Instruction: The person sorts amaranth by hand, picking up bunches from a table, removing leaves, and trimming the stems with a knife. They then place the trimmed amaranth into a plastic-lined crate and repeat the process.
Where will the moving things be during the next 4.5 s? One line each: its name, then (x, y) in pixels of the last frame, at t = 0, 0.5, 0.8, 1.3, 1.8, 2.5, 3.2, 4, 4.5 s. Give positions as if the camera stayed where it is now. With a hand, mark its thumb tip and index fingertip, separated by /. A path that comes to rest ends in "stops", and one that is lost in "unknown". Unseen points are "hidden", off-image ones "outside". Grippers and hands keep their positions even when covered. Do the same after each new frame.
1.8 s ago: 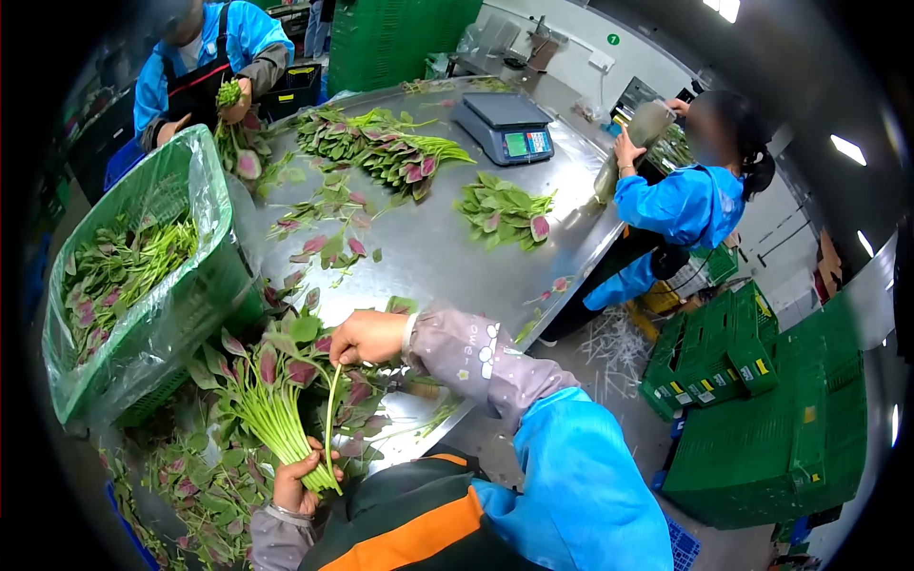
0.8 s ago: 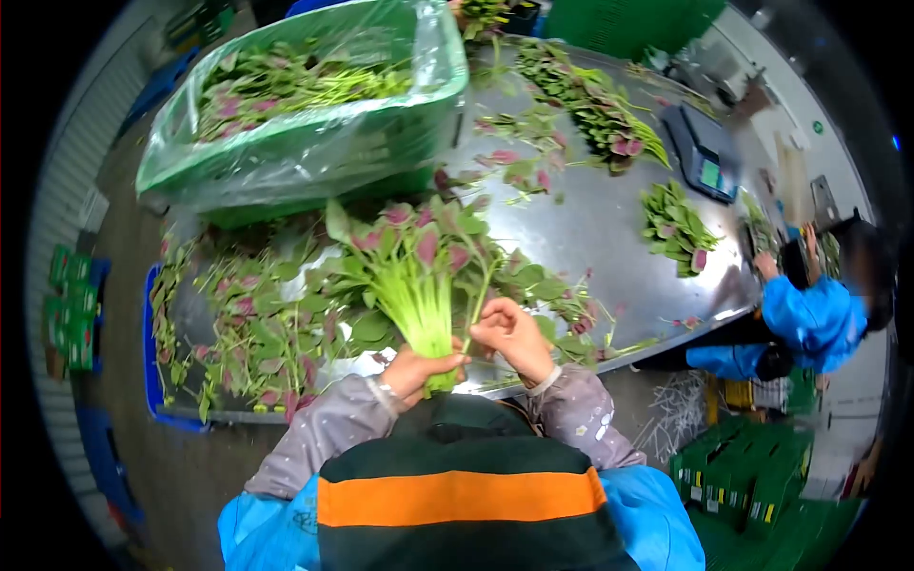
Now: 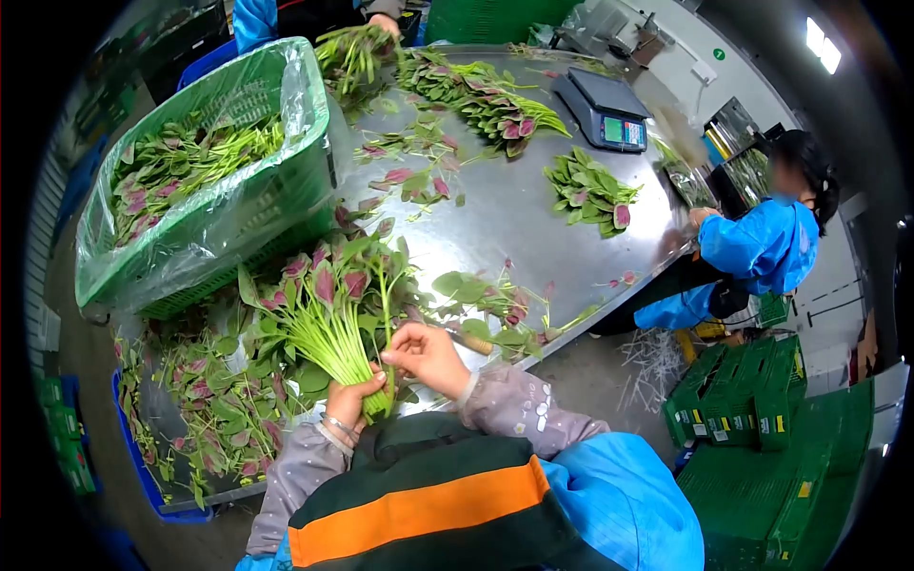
bunch of amaranth: (337, 325) (353, 319) (396, 285) (578, 225) (576, 234) (221, 176) hidden hidden hidden
green plastic-lined crate: (207, 178) (207, 178) (207, 178) (207, 178) (207, 178) (193, 207) (175, 209) (177, 208) (179, 202)
left hand: (381, 377)/(378, 370) (407, 381)/(409, 376) (465, 380)/(464, 361) (455, 349)/(452, 340) (280, 269)/(270, 260) (178, 210)/(170, 228) (177, 210)/(175, 223) (180, 214)/(180, 217) (181, 215)/(182, 215)
right hand: (388, 350)/(394, 347) (394, 352)/(393, 354) (406, 333)/(399, 330) (588, 271)/(590, 274) (605, 262)/(614, 250) (221, 122)/(221, 112) (217, 175)/(210, 152) (220, 180)/(213, 160) (210, 178)/(206, 162)

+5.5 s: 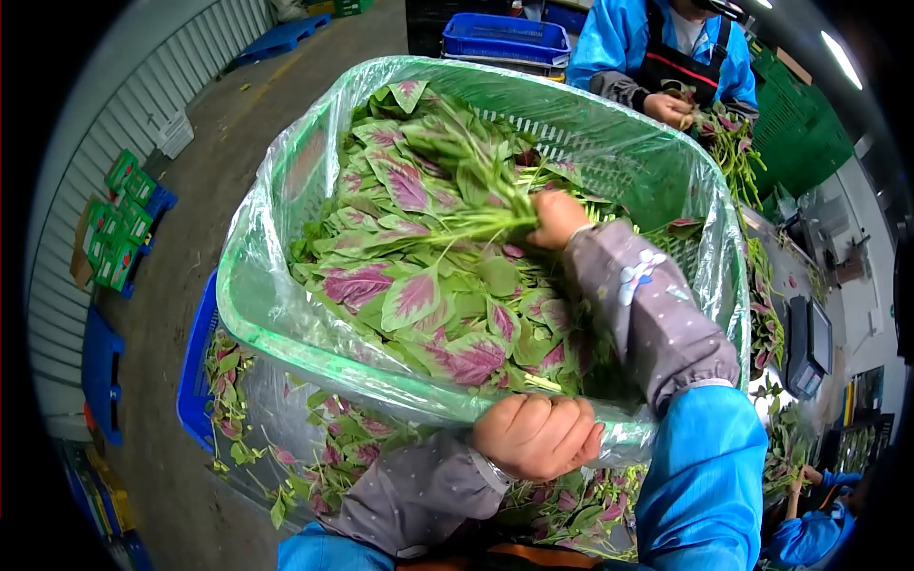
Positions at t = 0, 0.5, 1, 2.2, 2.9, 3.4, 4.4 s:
green plastic-lined crate: (481, 257) (511, 269) stops
bunch of amaranth: (471, 193) (462, 171) (491, 164) (467, 135) (498, 135) (450, 109) (474, 127)
left hand: (589, 419)/(574, 405) (581, 422)/(598, 397) (522, 175)/(517, 155) (487, 159)/(497, 139) (497, 174)/(497, 151) (471, 144)/(473, 125) (490, 156)/(492, 132)
right hand: (533, 237)/(540, 216) (546, 218)/(548, 198) (543, 161)/(543, 139) (545, 232)/(548, 198) (572, 142)/(565, 111) (533, 226)/(543, 215) (536, 128)/(527, 124)

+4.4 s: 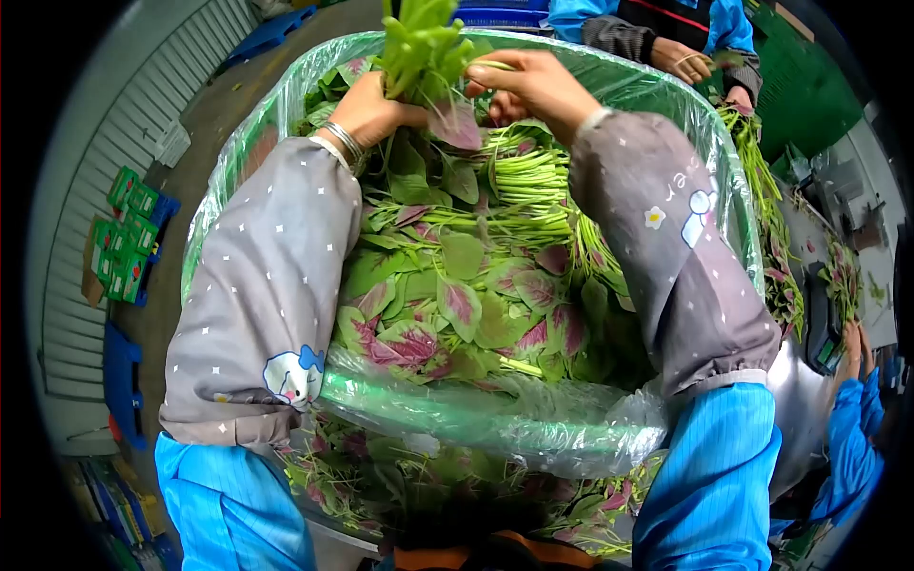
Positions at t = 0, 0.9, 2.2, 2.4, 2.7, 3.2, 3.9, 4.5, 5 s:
bunch of amaranth: (421, 93) (405, 95) (232, 51) hidden hidden outside (411, 546) (433, 529) (477, 530)
left hand: (430, 119)/(434, 94) (421, 109)/(422, 89) (177, 5)/outside unknown
right hand: (471, 79)/(467, 78) (520, 208)/(513, 189) (475, 233)/(464, 176) (485, 228)/(469, 186) (698, 320)/(405, 312) outside outside outside/(476, 570) outside/(525, 569)

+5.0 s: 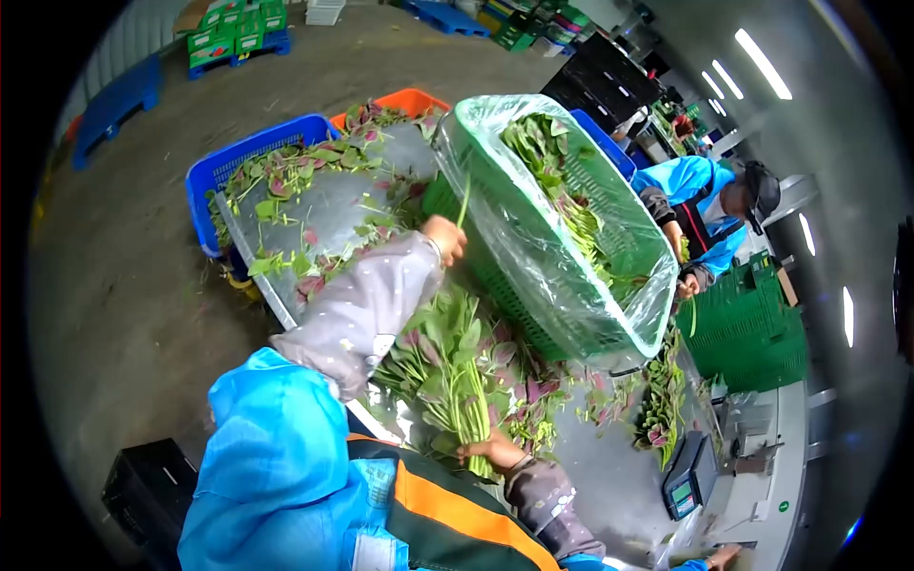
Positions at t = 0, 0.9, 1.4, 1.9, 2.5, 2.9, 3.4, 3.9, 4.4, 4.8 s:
bunch of amaranth: (454, 374) (471, 389) (460, 402) (481, 385) (489, 389) (494, 380) (599, 428) (625, 447) (567, 475) (544, 483)
small wooden-handled knife: hidden hidden hidden (548, 505) (552, 458) (557, 475) (552, 479) hidden hidden hidden
left hand: (463, 237)/(463, 242) (461, 417)/(477, 414) (471, 457)/(504, 456) (511, 431)/(523, 421) (515, 434)/(521, 420) (531, 417)/(528, 401) (619, 442)/(638, 432) (660, 469)/(669, 447) (560, 382)/(564, 361) (554, 416)/(550, 397)
right hand: (463, 453)/(459, 443) (473, 454)/(464, 443) (508, 474)/(497, 468) (531, 513)/(538, 513) (526, 461)/(526, 468) (522, 492)/(530, 490) (536, 489)/(561, 478) (575, 448)/(620, 436) (564, 493)/(579, 482) (536, 490)/(555, 465)

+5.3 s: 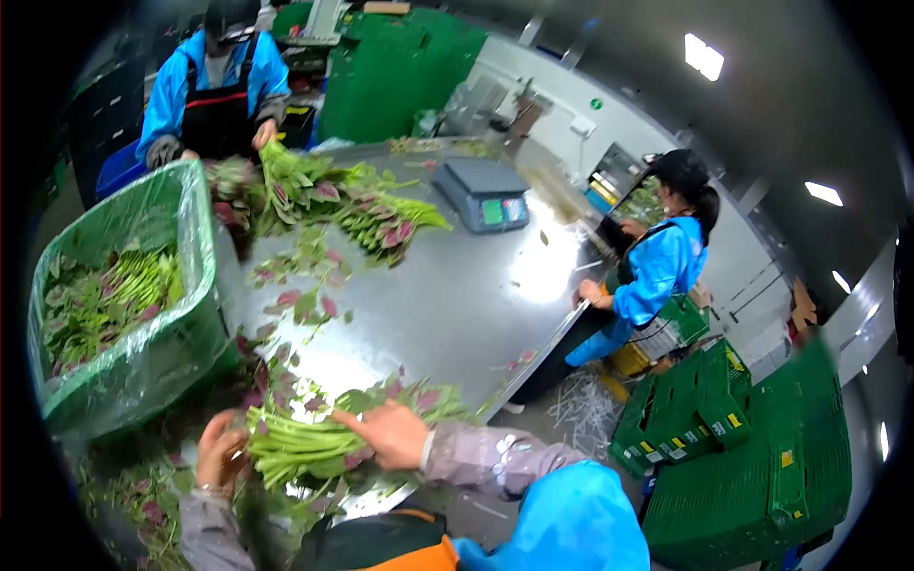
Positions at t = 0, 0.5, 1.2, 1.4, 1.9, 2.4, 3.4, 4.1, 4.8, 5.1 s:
bunch of amaranth: (350, 428) (342, 452) (337, 477) (341, 481) (354, 469) (338, 476) hidden hidden hidden hidden
left hand: (235, 438)/(232, 418) (242, 447)/(237, 430) (309, 475)/(295, 464) (231, 440)/(229, 432) (222, 431)/(216, 428) (219, 428)/(217, 424) (251, 461)/(237, 457) (244, 459)/(245, 459) (179, 455)/(184, 433) (249, 456)/(232, 458)
right hand: (383, 444)/(340, 408) (385, 453)/(343, 418) (372, 493)/(339, 452) (370, 500)/(345, 472) (384, 480)/(366, 471) (375, 482)/(330, 471) unknown

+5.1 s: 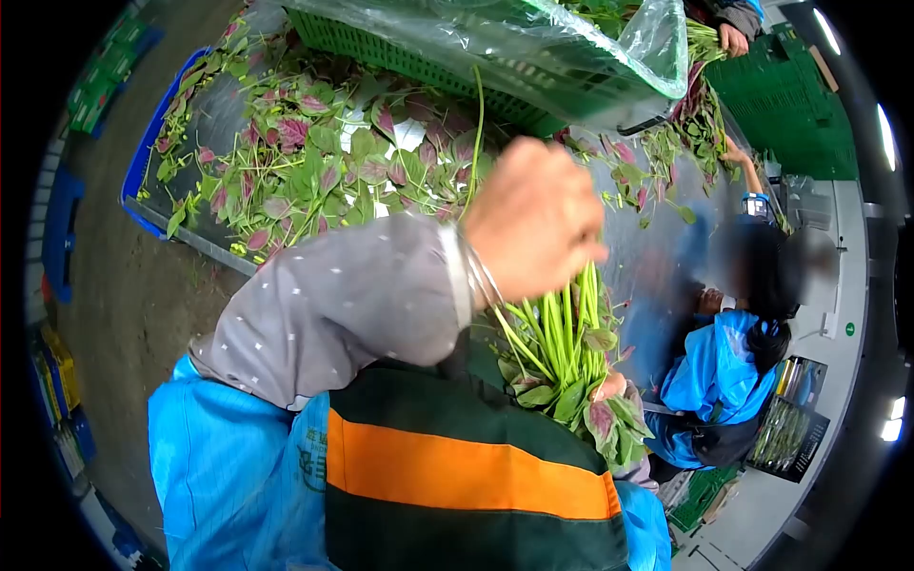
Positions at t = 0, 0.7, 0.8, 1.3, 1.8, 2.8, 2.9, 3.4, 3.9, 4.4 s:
bunch of amaranth: hidden (562, 354) (561, 354) (547, 345) (561, 350) (559, 349) (559, 348) (550, 346) (537, 340) (556, 385)
left hand: (588, 256)/(573, 237) (544, 327)/(552, 303) (548, 317)/(552, 291) (508, 229)/(501, 202) (545, 334)/(562, 281) (547, 331)/(556, 265) (551, 322)/(555, 279) (496, 167)/(506, 120) (452, 178)/(455, 169) (464, 376)/(489, 361)

